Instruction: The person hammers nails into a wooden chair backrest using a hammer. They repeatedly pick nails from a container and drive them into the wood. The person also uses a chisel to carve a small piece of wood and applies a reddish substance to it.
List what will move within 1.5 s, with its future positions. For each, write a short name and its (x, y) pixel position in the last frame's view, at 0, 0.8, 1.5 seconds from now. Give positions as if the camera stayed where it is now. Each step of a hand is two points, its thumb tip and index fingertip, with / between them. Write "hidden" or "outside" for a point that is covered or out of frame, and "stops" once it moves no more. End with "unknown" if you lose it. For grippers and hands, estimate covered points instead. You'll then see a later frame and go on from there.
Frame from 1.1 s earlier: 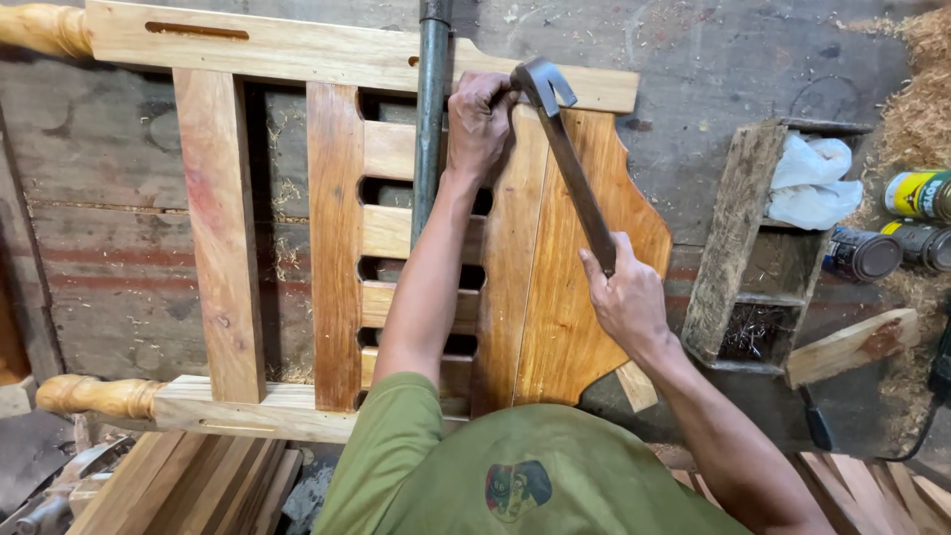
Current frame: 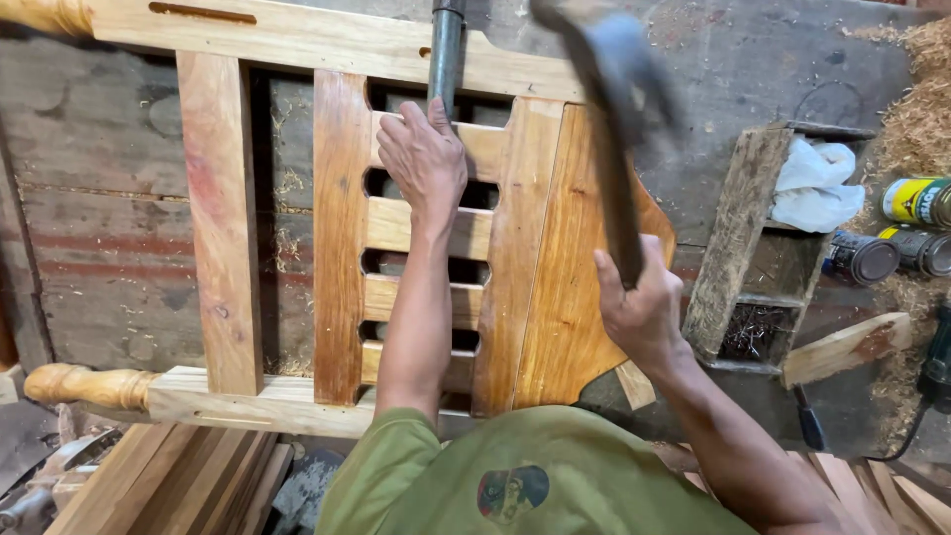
claw hammer: (611, 137) (565, 153) (622, 168)
right hand: (595, 255)/(611, 258) (578, 242)/(597, 238) (589, 258)/(608, 253)

